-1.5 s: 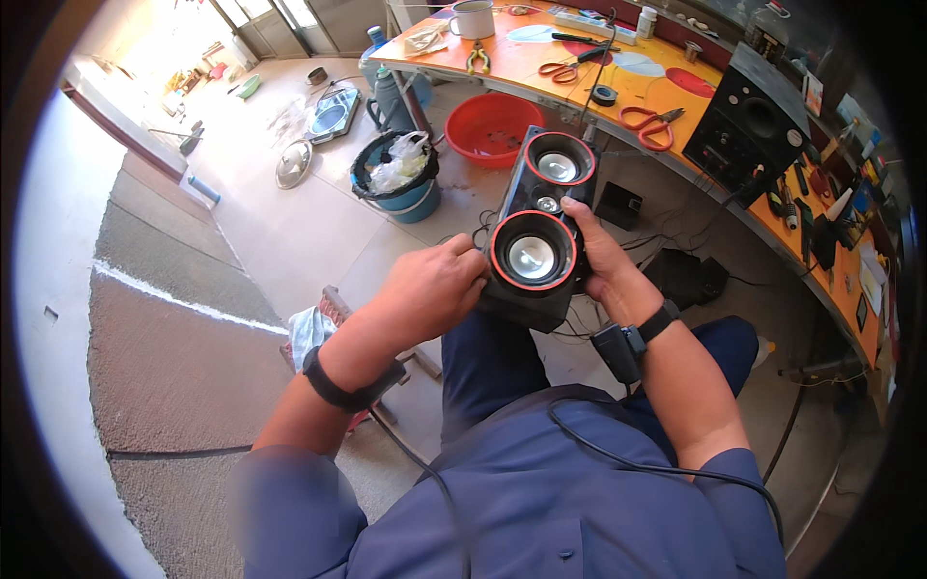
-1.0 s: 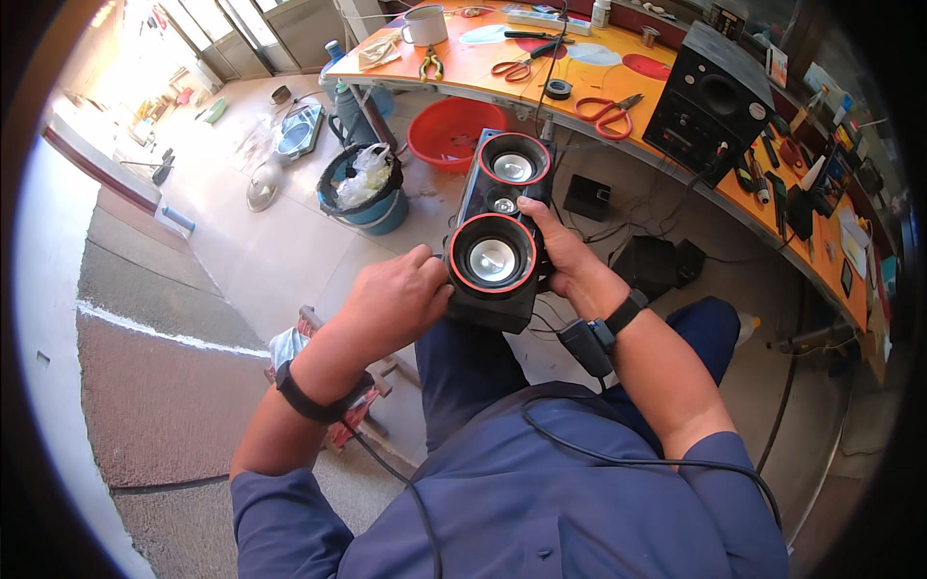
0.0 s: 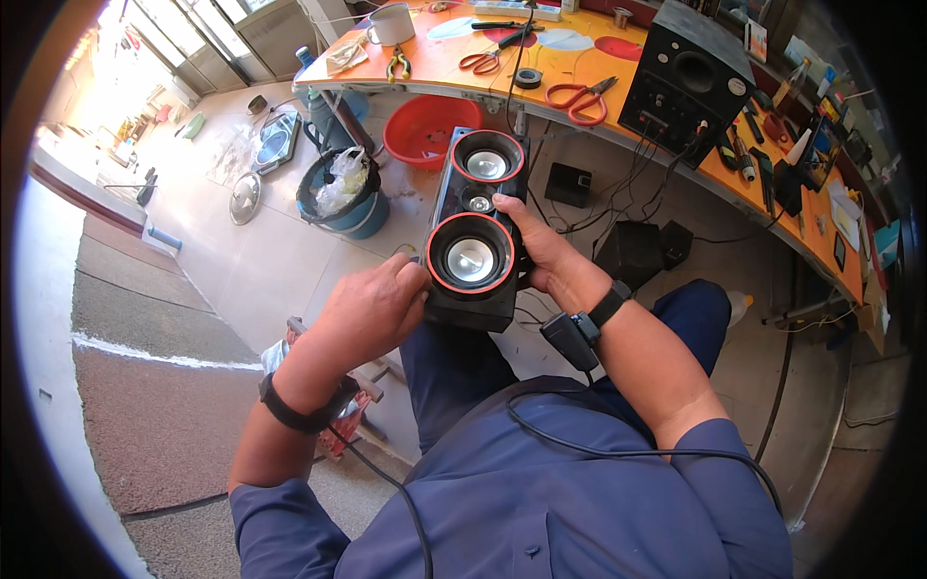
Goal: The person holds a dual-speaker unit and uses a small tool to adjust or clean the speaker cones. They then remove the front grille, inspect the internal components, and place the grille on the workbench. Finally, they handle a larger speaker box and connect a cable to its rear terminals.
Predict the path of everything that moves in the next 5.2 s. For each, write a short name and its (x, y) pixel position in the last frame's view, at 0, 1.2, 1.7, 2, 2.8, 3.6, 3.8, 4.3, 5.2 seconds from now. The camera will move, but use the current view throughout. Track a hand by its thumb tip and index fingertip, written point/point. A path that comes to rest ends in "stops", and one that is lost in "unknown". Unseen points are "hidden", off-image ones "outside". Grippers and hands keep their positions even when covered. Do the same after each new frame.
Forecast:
black speaker cabinet with tan face: (469, 253) (572, 165) (581, 163) (565, 193) (440, 248) (440, 264) (449, 267) (450, 309) (448, 314)
black front grille with red rings: (478, 210) (590, 168) (597, 166) (574, 190) (441, 210) (443, 225) (451, 226) (468, 246) (459, 301)
orange and black screwdriver: hidden (494, 68) (502, 69) (468, 146) (410, 263) (400, 296) (402, 293) (424, 283) (430, 282)
left hand: (421, 296)/(415, 289) (525, 36)/(514, 40) (527, 33)/(516, 35) (472, 100)/(466, 92) (379, 230)/(392, 177) (386, 276)/(390, 260) (406, 282)/(412, 268) (450, 297)/(441, 232) (435, 308)/(448, 219)
right hand: (496, 193)/(469, 215) (606, 160)/(583, 173) (612, 160)/(591, 170) (592, 182)/(568, 191) (449, 194)/(430, 213) (443, 207)/(421, 226) stops

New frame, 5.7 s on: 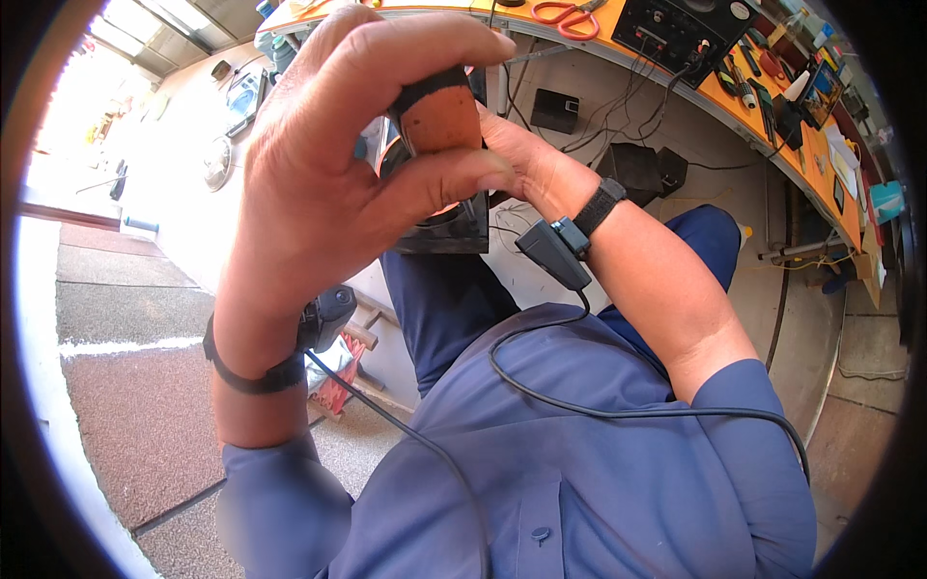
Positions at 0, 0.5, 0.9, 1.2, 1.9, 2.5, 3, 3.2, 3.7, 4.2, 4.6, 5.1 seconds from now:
black front grille with red rings: (463, 214) (463, 218) (462, 216) (461, 216) (410, 153) (463, 216) (464, 218) (414, 150) (411, 145) (462, 215) stops
orange and black screwdriver: (446, 130) (449, 127) (447, 129) (459, 122) (480, 134) (467, 118) (474, 119) (492, 133) (493, 124) (481, 107) (475, 110) (464, 117)
left hand: (449, 138)/(468, 9) (464, 169)/(502, 27) (453, 153)/(471, 14) (484, 179)/(493, 18) (499, 187)/(519, 39) (472, 137)/(502, 17) (473, 137)/(524, 6) (517, 173)/(544, 17) (521, 170)/(561, 31) (468, 132)/(545, 24) (476, 144)/(536, 17) (448, 117)/outside
right hand: (438, 100)/(407, 117) (441, 98)/(409, 118) (433, 102)/(409, 117) (430, 113)/(413, 124) (441, 121)/(416, 123) (432, 119)/(411, 124) (445, 98)/(410, 113) (437, 117)/(415, 118) (434, 119)/(410, 118) (444, 103)/(410, 120) (434, 116)/(411, 122) (442, 96)/(400, 125)

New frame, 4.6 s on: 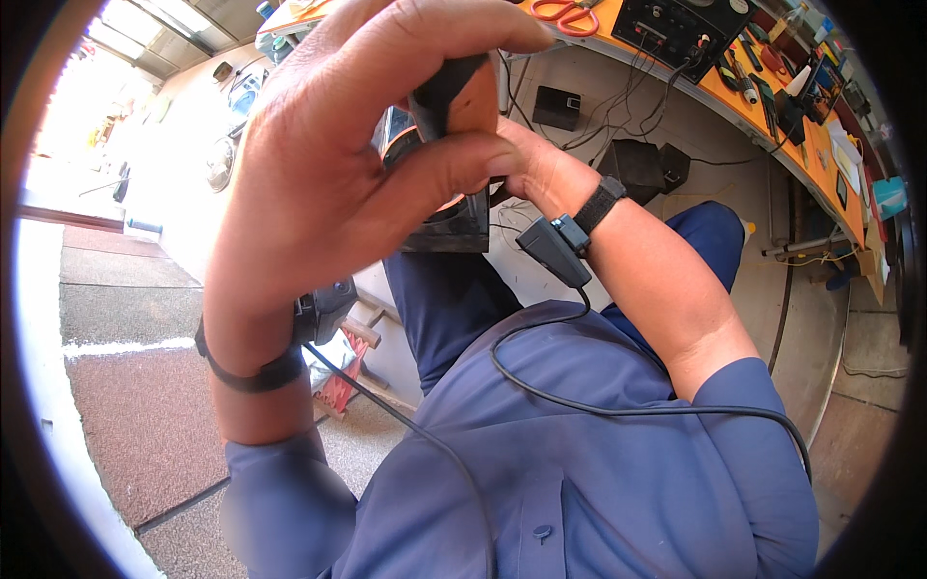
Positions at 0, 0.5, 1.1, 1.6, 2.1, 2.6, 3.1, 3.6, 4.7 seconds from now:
black front grille with red rings: (461, 214) (460, 217) (406, 142) (406, 144) (407, 136) (405, 131) (411, 128) (404, 131) (457, 182)
orange and black screwdriver: (461, 113) (451, 121) (465, 129) (476, 129) (468, 110) (452, 105) (462, 104) (463, 117) (434, 102)
left hand: (464, 147)/(519, 17) (436, 120)/outside (527, 180)/(516, 2) (502, 174)/(533, 21) (490, 163)/(515, 12) (436, 131)/(486, 18) (522, 140)/(507, 6) (455, 127)/(501, 0) (482, 70)/(448, 25)
right hand: (431, 116)/(409, 122) (439, 96)/(398, 125) (447, 101)/(413, 131) (441, 119)/(414, 128) (438, 114)/(416, 124) (447, 94)/(410, 125) (453, 99)/(417, 127) (444, 106)/(413, 129) (447, 95)/(412, 126)

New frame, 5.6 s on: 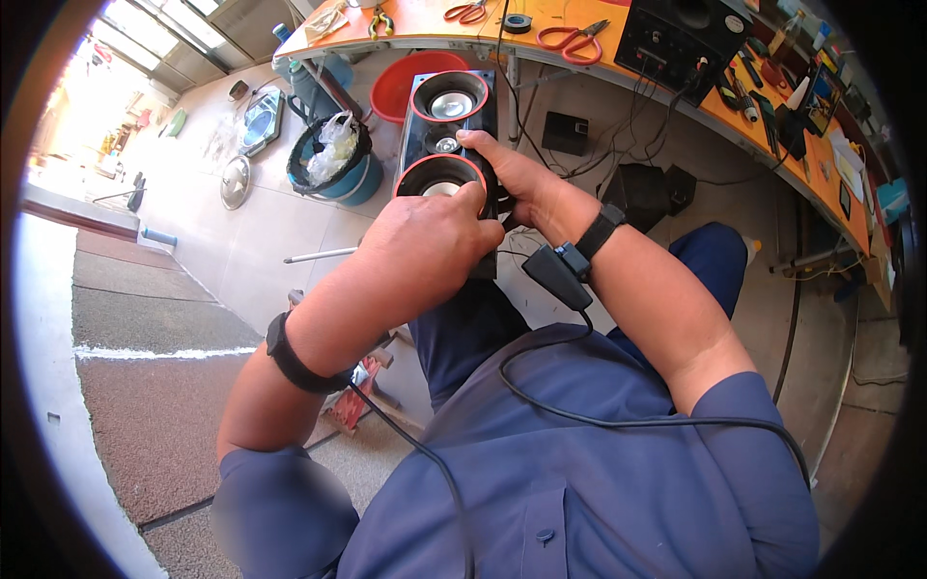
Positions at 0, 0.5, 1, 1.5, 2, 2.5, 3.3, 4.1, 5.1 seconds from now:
black speaker cabinet with tan face: (442, 174) (441, 169) (442, 169) (445, 169) (447, 167) (450, 165) (454, 165) (471, 158) (612, 112)
black front grille with red rings: (446, 148) (447, 144) (448, 144) (450, 144) (452, 143) (455, 141) (460, 141) (478, 136) (630, 113)
orange and black screwdriver: (362, 249) (361, 244) (363, 245) (365, 248) (368, 250) (369, 248) (375, 256) (320, 267) hidden
left hand: (463, 250)/(468, 247) (473, 244)/(471, 237) (472, 247)/(468, 237) (475, 249)/(470, 240) (477, 247)/(474, 239) (479, 241)/(476, 232) (493, 239)/(487, 232) (509, 215)/(493, 207) outside
right hand: (456, 132)/(433, 163) (456, 129)/(433, 156) (458, 128)/(435, 157) (462, 127)/(441, 157) (463, 125)/(437, 156) (466, 124)/(442, 156) (473, 125)/(451, 157) (492, 122)/(465, 156) (643, 108)/(623, 116)

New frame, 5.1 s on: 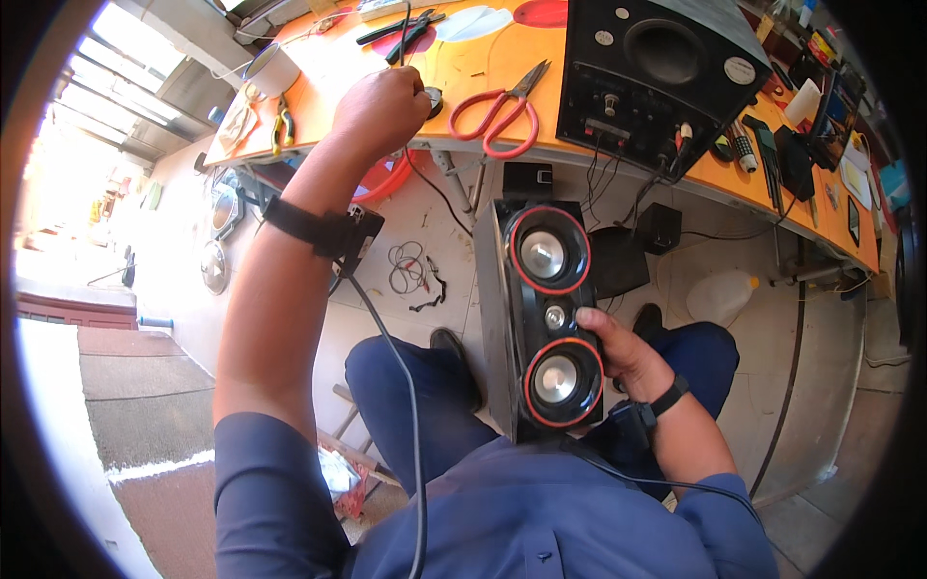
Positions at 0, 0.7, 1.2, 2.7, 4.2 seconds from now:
black speaker cabinet with tan face: (527, 321) (494, 277) (475, 271) (471, 295) (353, 391)
black front grille with red rings: (555, 317) (519, 275) (501, 268) (503, 290) (396, 406)
orange and black screwdriver: hidden (293, 107) (300, 71) (336, 99) (336, 99)
left hand: (420, 96)/(413, 96) (303, 40)/(303, 28) (285, 55)/(274, 61) (357, 208)/(359, 201) (342, 388)/(395, 376)
right hand: (574, 311)/(548, 314) (533, 267)/(515, 275) (514, 259)/(497, 268) (517, 285)/(495, 293) (336, 434)/(378, 356)

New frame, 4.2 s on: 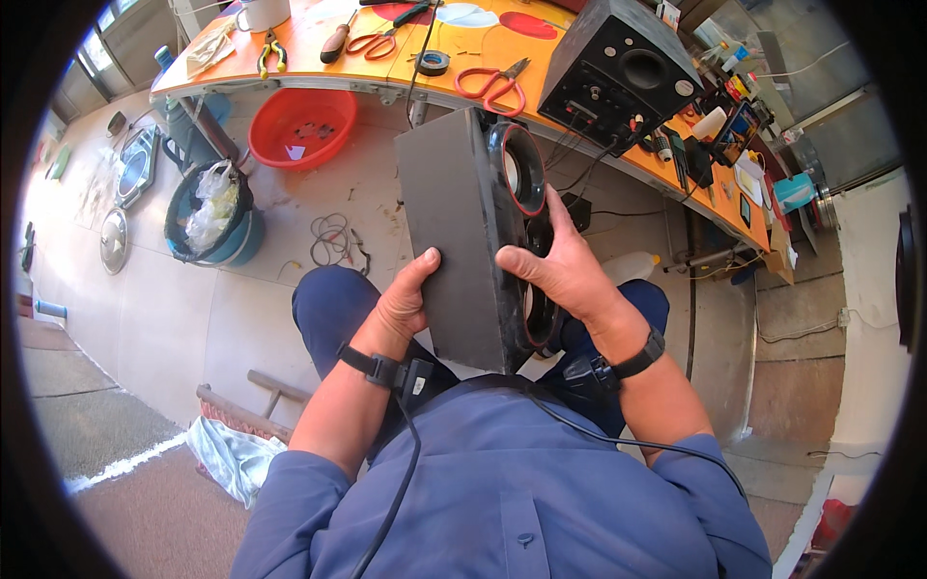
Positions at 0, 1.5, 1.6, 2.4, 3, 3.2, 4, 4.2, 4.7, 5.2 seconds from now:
black speaker cabinet with tan face: (461, 239) (480, 234) (481, 235) (476, 228) (447, 208) (445, 207) hidden hidden hidden hidden
black front grille with red rings: (530, 236) (580, 222) (581, 221) (603, 218) (597, 180) (590, 175) (598, 134) (601, 140) (601, 141) (592, 149)
left hand: (433, 246)/(471, 246) (430, 233)/(470, 233) (430, 234)/(470, 233) (404, 220)/(459, 216) (444, 152)/(480, 157) (441, 150)/(475, 156) unknown
right hand: (502, 250)/(523, 181) (605, 214)/(562, 218) (607, 213)/(564, 219) (641, 202)/(574, 199) (639, 178)/(569, 167) (639, 173)/(561, 162) (632, 135)/(575, 129) (632, 140)/(576, 132) (630, 143)/(577, 138) (620, 150)/(571, 145)

